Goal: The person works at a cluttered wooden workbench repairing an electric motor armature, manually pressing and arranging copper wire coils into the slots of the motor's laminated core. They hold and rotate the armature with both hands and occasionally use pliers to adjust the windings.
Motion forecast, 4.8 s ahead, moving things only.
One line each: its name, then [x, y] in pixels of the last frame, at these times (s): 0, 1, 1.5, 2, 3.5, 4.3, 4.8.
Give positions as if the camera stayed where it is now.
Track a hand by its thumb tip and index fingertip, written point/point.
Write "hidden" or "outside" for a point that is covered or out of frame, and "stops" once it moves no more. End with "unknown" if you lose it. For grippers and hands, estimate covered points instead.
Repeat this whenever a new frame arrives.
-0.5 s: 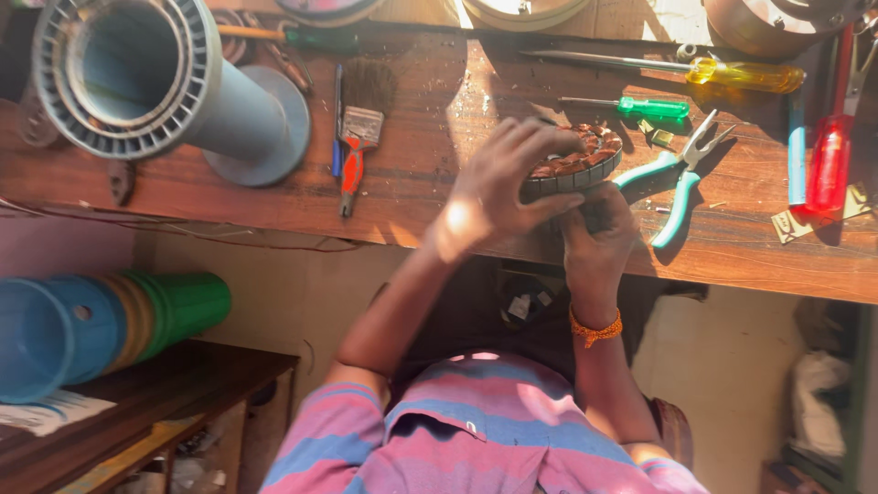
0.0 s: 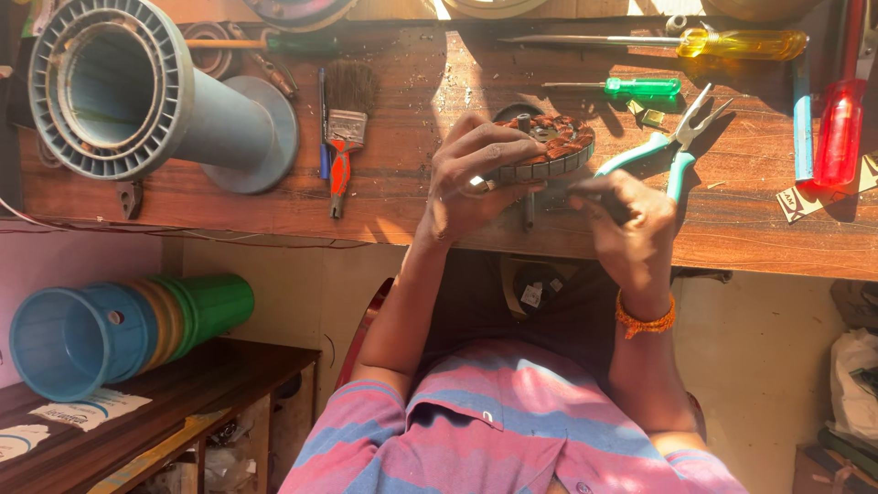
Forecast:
copper-wound motor armature: [540, 148] [551, 137] [547, 141] [547, 144] [557, 124] [552, 134] [554, 136]
left hand: [541, 189]/[539, 147] [557, 129]/[556, 79] [528, 140]/[539, 136] [557, 196]/[560, 140] [561, 120]/[573, 106] [571, 171]/[559, 130] [567, 165]/[555, 128]
right hand: [587, 202]/[579, 188] [550, 94]/[570, 82] [538, 183]/[554, 172] [574, 200]/[568, 192] [569, 76]/[591, 71] [594, 176]/[594, 174] [588, 143]/[603, 139]

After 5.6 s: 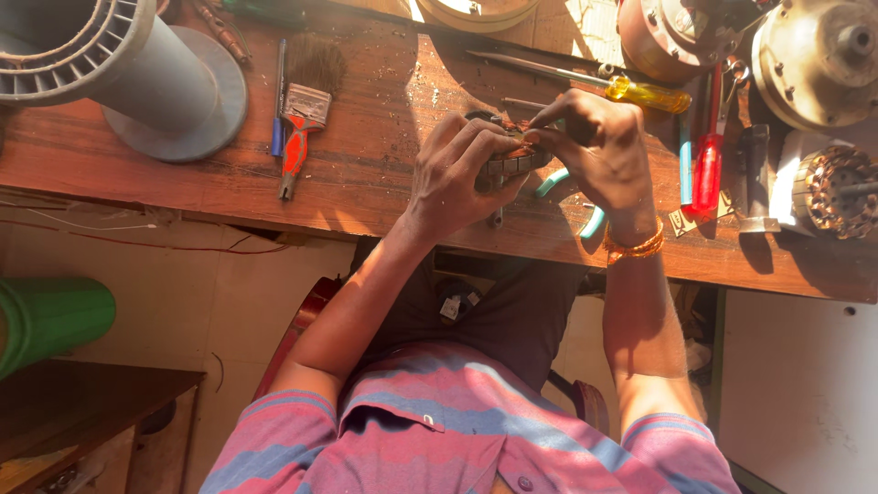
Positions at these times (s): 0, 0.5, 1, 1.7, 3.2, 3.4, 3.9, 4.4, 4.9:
left hand: [526, 173]/[511, 146] [505, 139]/[512, 133] [510, 188]/[511, 137] [517, 173]/[510, 142] [525, 179]/[523, 139] [520, 176]/[520, 141] [524, 173]/[520, 143] [523, 171]/[516, 144] [526, 131]/[510, 103]
right hand: [526, 134]/[536, 123] [523, 137]/[533, 125] [514, 193]/[515, 190] [547, 150]/[558, 144] [548, 186]/[552, 183] [557, 170]/[572, 165] [542, 136]/[551, 124] [542, 132]/[553, 126] [521, 100]/[533, 94]

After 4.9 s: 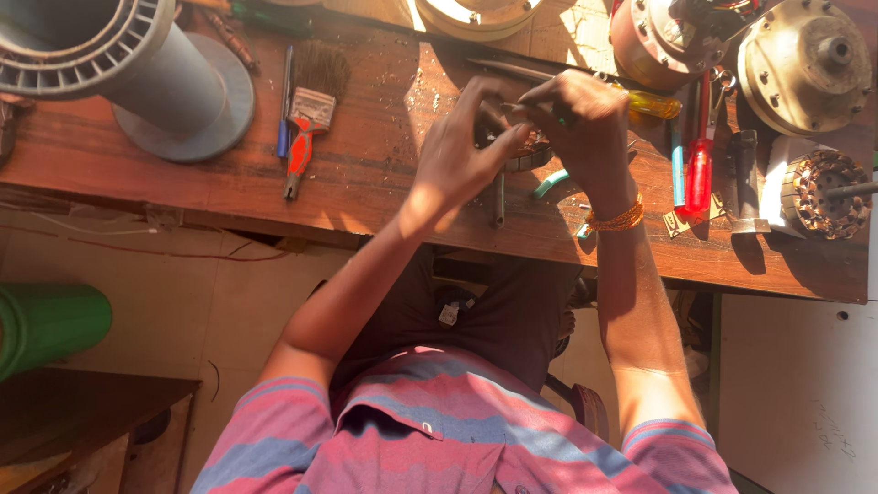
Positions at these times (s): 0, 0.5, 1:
left hand: [524, 136]/[508, 109] [505, 143]/[514, 137] [522, 184]/[526, 141]
right hand: [518, 107]/[530, 100] [504, 177]/[516, 168] [533, 192]/[537, 190]

